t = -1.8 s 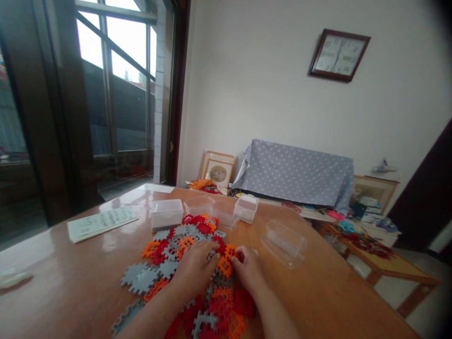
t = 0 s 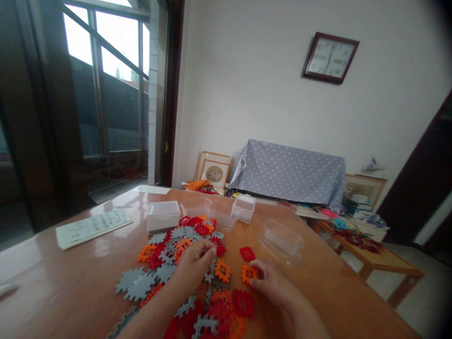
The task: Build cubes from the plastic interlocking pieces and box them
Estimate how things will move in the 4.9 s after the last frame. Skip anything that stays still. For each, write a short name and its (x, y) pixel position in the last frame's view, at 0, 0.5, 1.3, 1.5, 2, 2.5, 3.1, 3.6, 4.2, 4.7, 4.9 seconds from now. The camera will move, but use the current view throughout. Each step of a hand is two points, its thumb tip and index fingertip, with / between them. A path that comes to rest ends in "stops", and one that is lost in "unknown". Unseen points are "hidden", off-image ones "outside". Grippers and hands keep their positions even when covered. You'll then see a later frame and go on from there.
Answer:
orange square interlocking piece: (222, 271) (222, 271) (222, 271) (222, 271) (228, 268) (230, 265) (228, 254) (223, 251) (223, 254) stops
left hand: (216, 249)/(215, 256) (215, 247)/(213, 256) (221, 276)/(225, 255) (219, 280)/(224, 261) (218, 277)/(227, 260) (220, 272)/(231, 258) (222, 248)/(223, 245) (221, 250)/(219, 242) (217, 251)/(220, 243) (220, 252)/(222, 245) (222, 253)/(221, 246)

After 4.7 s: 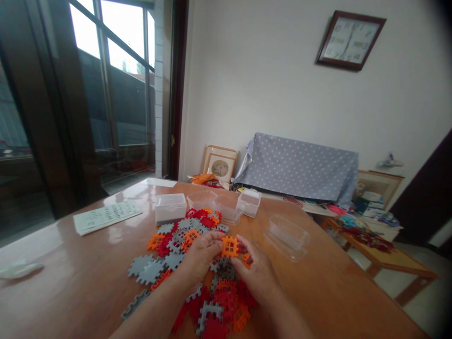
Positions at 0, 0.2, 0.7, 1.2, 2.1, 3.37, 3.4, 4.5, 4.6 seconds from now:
orange square interlocking piece: (230, 247) (230, 248) (233, 251) (258, 249) (252, 261) (254, 257) (254, 257) (249, 260) (249, 260)
left hand: (226, 244)/(227, 238) (228, 245)/(227, 238) (229, 250)/(228, 244) (224, 241)/(223, 238) (222, 240)/(220, 240) (225, 244)/(223, 246) (224, 244)/(223, 246) (186, 227)/(187, 225) (187, 232)/(188, 227)
right hand: (236, 260)/(237, 237) (238, 260)/(236, 242) (241, 267)/(239, 239) (262, 258)/(262, 244) (250, 273)/(252, 252) (257, 269)/(254, 250) (257, 268)/(255, 250) outside/(219, 275) outside/(215, 276)

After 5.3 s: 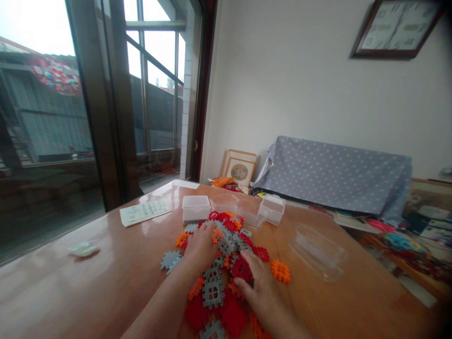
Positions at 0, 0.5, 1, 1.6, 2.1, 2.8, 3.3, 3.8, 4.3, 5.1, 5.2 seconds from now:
orange square interlocking piece: (217, 235) (223, 229) (244, 244) (250, 248) (251, 248) (255, 252) (286, 253) (283, 267) stops
left hand: (214, 244)/(218, 229) (220, 235)/(220, 227) (239, 247)/(238, 243) (245, 250)/(243, 247) (244, 252)/(245, 248) (246, 256)/(247, 251) (248, 248)/(245, 246) (247, 248)/(246, 249) (252, 249)/(248, 250) (249, 250)/(247, 251) (246, 247)/(245, 249)
right hand: (241, 279)/(241, 254) (242, 276)/(241, 257) (249, 263)/(256, 240) (257, 263)/(258, 243) (257, 263)/(258, 243) (257, 269)/(263, 240) (288, 261)/(289, 246) (287, 275)/(288, 262) (285, 279)/(284, 261) (286, 280)/(284, 264) (286, 278)/(284, 260)

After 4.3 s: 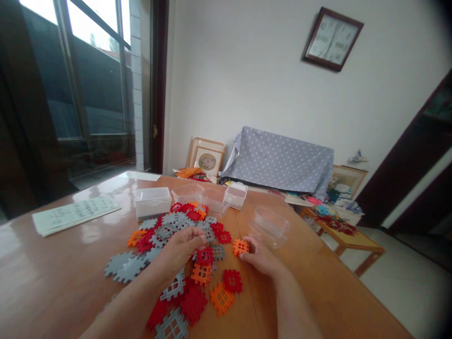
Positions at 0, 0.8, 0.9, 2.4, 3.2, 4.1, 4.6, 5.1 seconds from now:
orange square interlocking piece: hidden hidden hidden (177, 233) (208, 234) (217, 240) (239, 232) (241, 246)
left hand: (209, 237)/(206, 238) (207, 237)/(205, 239) (204, 235)/(204, 237) (174, 238)/(178, 238) (208, 245)/(206, 240) (211, 242)/(208, 244) stops
right hand: (242, 256)/(242, 241) (243, 257)/(242, 243) (243, 255)/(242, 240) (198, 282)/(195, 257) (215, 246)/(213, 241) (221, 255)/(225, 231) (240, 241)/(242, 227) (245, 250)/(246, 238)

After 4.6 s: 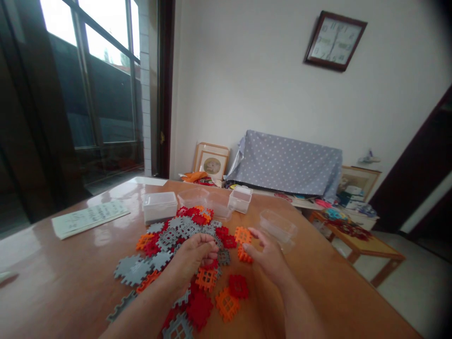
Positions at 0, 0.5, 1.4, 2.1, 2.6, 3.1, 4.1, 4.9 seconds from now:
orange square interlocking piece: (244, 236) (247, 250) (247, 250) (244, 252) (244, 252) hidden hidden hidden
orange square interlocking piece: (206, 278) (206, 278) (206, 278) (206, 278) (208, 264) (216, 257) (220, 250) (248, 247)
left hand: (216, 244)/(214, 244) (216, 246)/(214, 246) (219, 245)/(217, 247) (194, 227)/(191, 229) (197, 231)/(196, 233) (214, 245)/(216, 251) (215, 246)/(213, 249) (214, 241)/(211, 244)
right hand: (245, 246)/(247, 231) (250, 255)/(251, 243) (249, 262)/(245, 237) (205, 299)/(201, 269) (215, 266)/(210, 269) (224, 247)/(218, 247) (225, 263)/(225, 238) (252, 252)/(253, 242)

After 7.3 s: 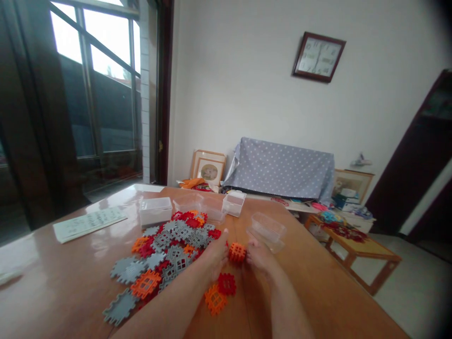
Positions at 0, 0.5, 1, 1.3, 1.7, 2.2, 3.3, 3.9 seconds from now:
orange square interlocking piece: (215, 299) (215, 299) (215, 299) (215, 299) (215, 299) (215, 299) (203, 241) (205, 242)

